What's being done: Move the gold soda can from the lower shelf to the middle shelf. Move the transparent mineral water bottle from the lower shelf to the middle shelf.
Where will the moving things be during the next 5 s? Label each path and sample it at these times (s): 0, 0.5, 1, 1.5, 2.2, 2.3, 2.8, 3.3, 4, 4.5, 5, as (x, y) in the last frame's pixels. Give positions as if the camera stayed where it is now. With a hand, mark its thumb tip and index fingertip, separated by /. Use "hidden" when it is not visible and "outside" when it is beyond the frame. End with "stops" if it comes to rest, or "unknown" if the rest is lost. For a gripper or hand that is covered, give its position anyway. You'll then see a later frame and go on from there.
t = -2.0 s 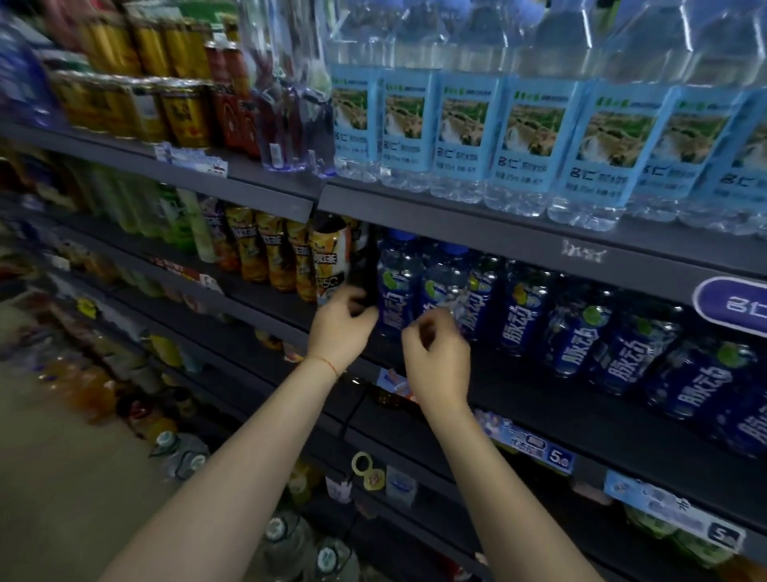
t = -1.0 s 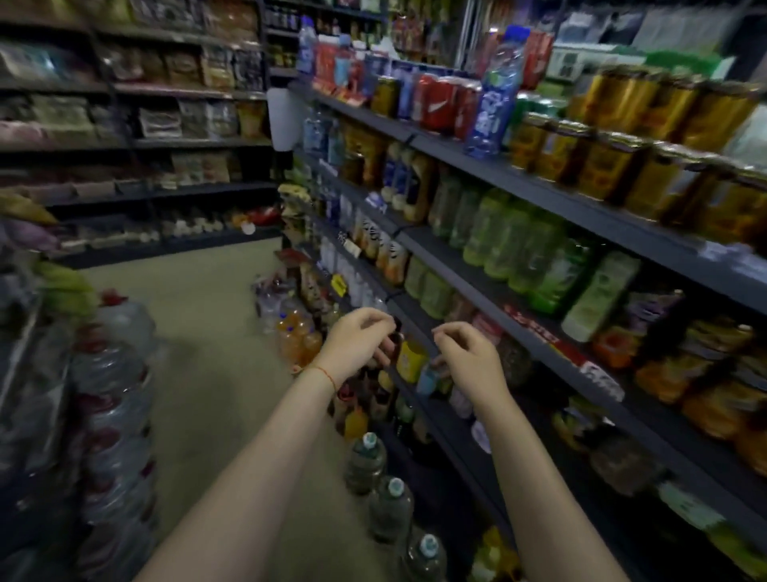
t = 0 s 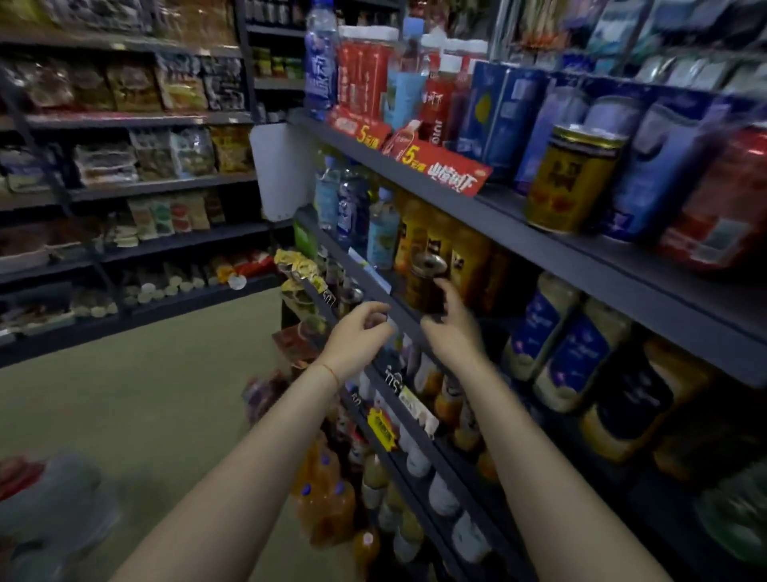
gold soda can: (424, 280) (426, 279) (458, 354) outside hidden hidden hidden hidden hidden hidden hidden
left hand: (392, 320)/(392, 305) (401, 291)/(418, 268) (474, 346)/(475, 335) unknown
right hand: (427, 313)/(436, 275) (410, 284)/(427, 274) (477, 336)/(487, 336) unknown

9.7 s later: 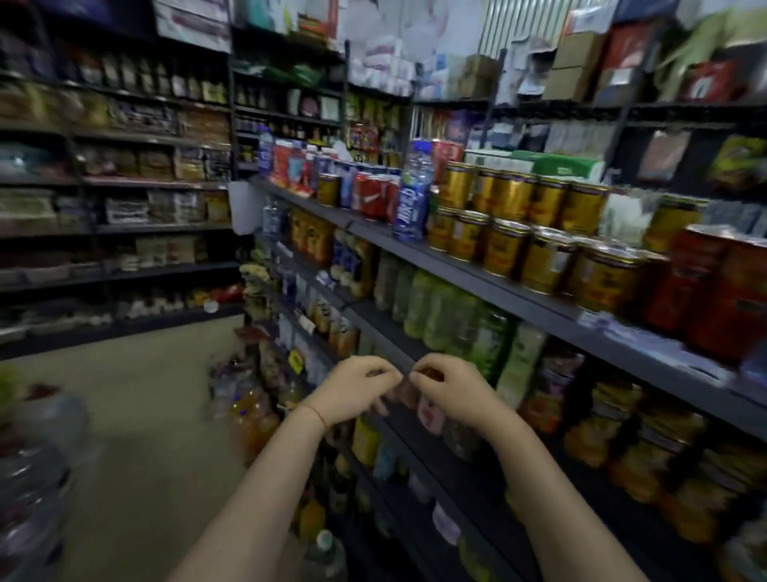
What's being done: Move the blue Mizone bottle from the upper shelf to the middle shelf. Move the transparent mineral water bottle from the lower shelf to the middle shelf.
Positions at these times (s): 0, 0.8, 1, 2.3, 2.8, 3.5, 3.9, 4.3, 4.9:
blue Mizone bottle: (413, 192) (418, 187) (410, 186) outside outside outside outside outside outside
left hand: (399, 371)/(403, 381) (369, 226)/(374, 226) (368, 223)/(373, 221) outside outside outside outside outside outside
right hand: (409, 370)/(408, 379) (397, 208)/(435, 203) (393, 205)/(421, 201) outside outside outside outside outside outside

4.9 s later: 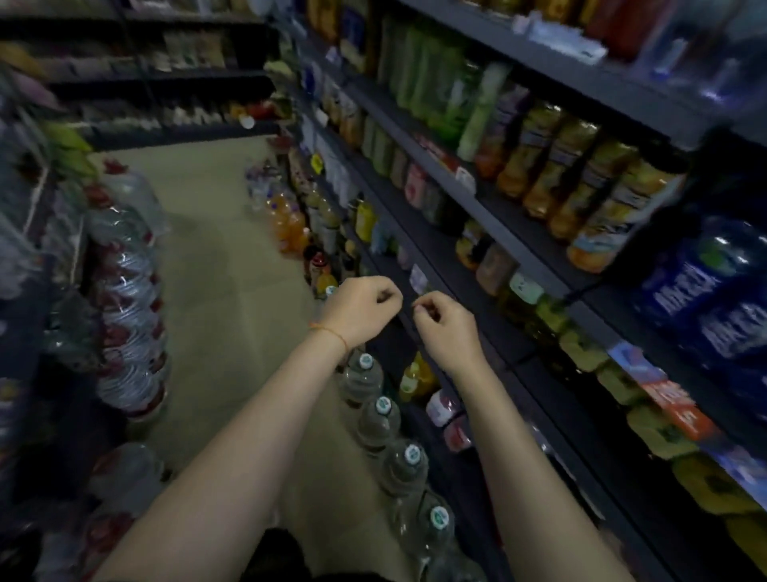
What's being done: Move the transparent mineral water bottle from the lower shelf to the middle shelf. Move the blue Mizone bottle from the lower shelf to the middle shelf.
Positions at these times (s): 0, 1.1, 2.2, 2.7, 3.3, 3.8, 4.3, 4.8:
clear water bottle with light blue label: hidden (379, 229) (293, 158) (370, 24) hidden hidden hidden hidden
left hand: (398, 296)/(401, 306) (343, 231)/(346, 234) (287, 132)/(309, 158) outside outside unknown
right hand: (419, 305)/(411, 311) (371, 235)/(392, 237) (315, 156)/(307, 166) (342, 56)/(383, 32) unknown

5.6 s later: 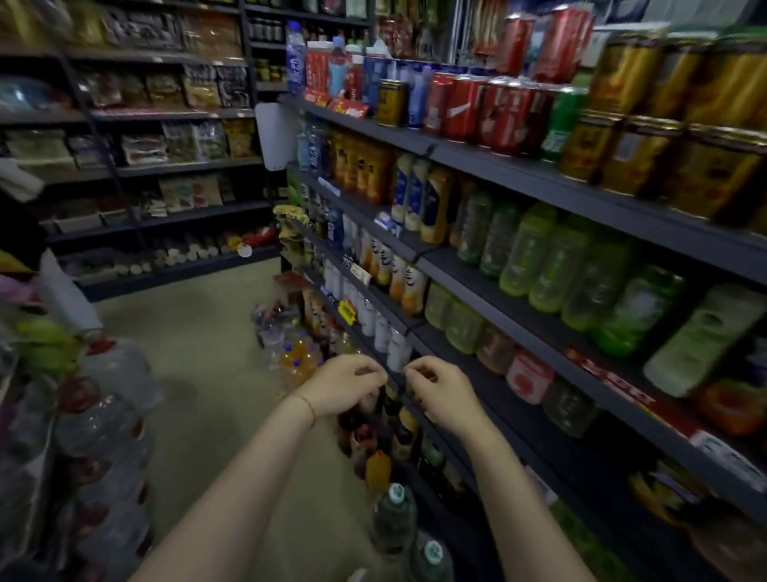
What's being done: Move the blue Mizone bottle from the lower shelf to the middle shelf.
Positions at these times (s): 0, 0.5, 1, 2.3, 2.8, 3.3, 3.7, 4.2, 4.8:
blue Mizone bottle: (318, 149) (318, 149) (318, 149) (309, 149) (378, 245) (696, 395) outside hidden hidden
left hand: (386, 373)/(388, 384) (340, 234)/(344, 241) (314, 182)/(317, 180) (315, 152)/(322, 151) (386, 235)/(400, 249) (657, 417)/(728, 372) outside unknown
right hand: (407, 368)/(402, 379) (363, 232)/(361, 233) (327, 178)/(328, 174) (300, 169)/(320, 158) (361, 257)/(388, 260) (628, 408)/(711, 412) outside unknown

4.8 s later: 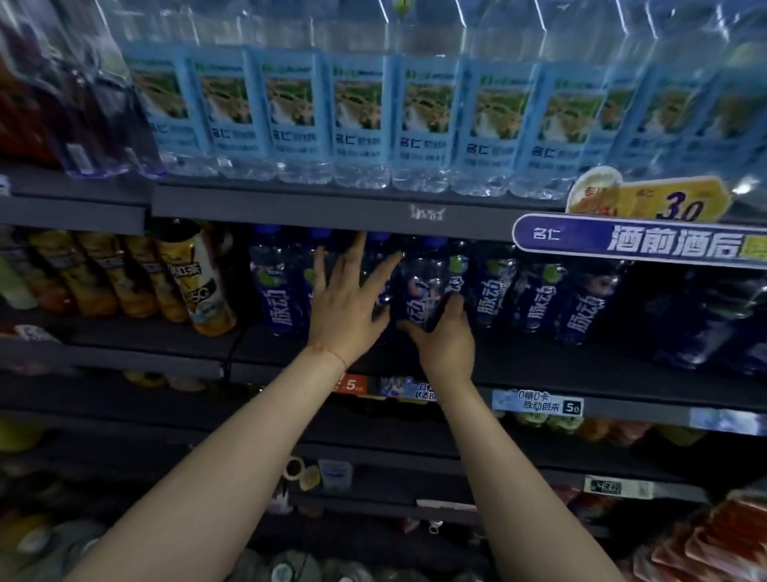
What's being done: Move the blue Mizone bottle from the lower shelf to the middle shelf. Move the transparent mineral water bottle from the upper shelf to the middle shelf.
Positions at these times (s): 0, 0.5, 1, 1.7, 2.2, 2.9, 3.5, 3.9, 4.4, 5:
left hand: (383, 308)/(392, 251) (363, 310)/(369, 253) outside outside outside outside outside outside outside outside
right hand: (397, 320)/(446, 294) (408, 340)/(438, 314) (13, 426)/outside outside outside outside outside outside outside outside

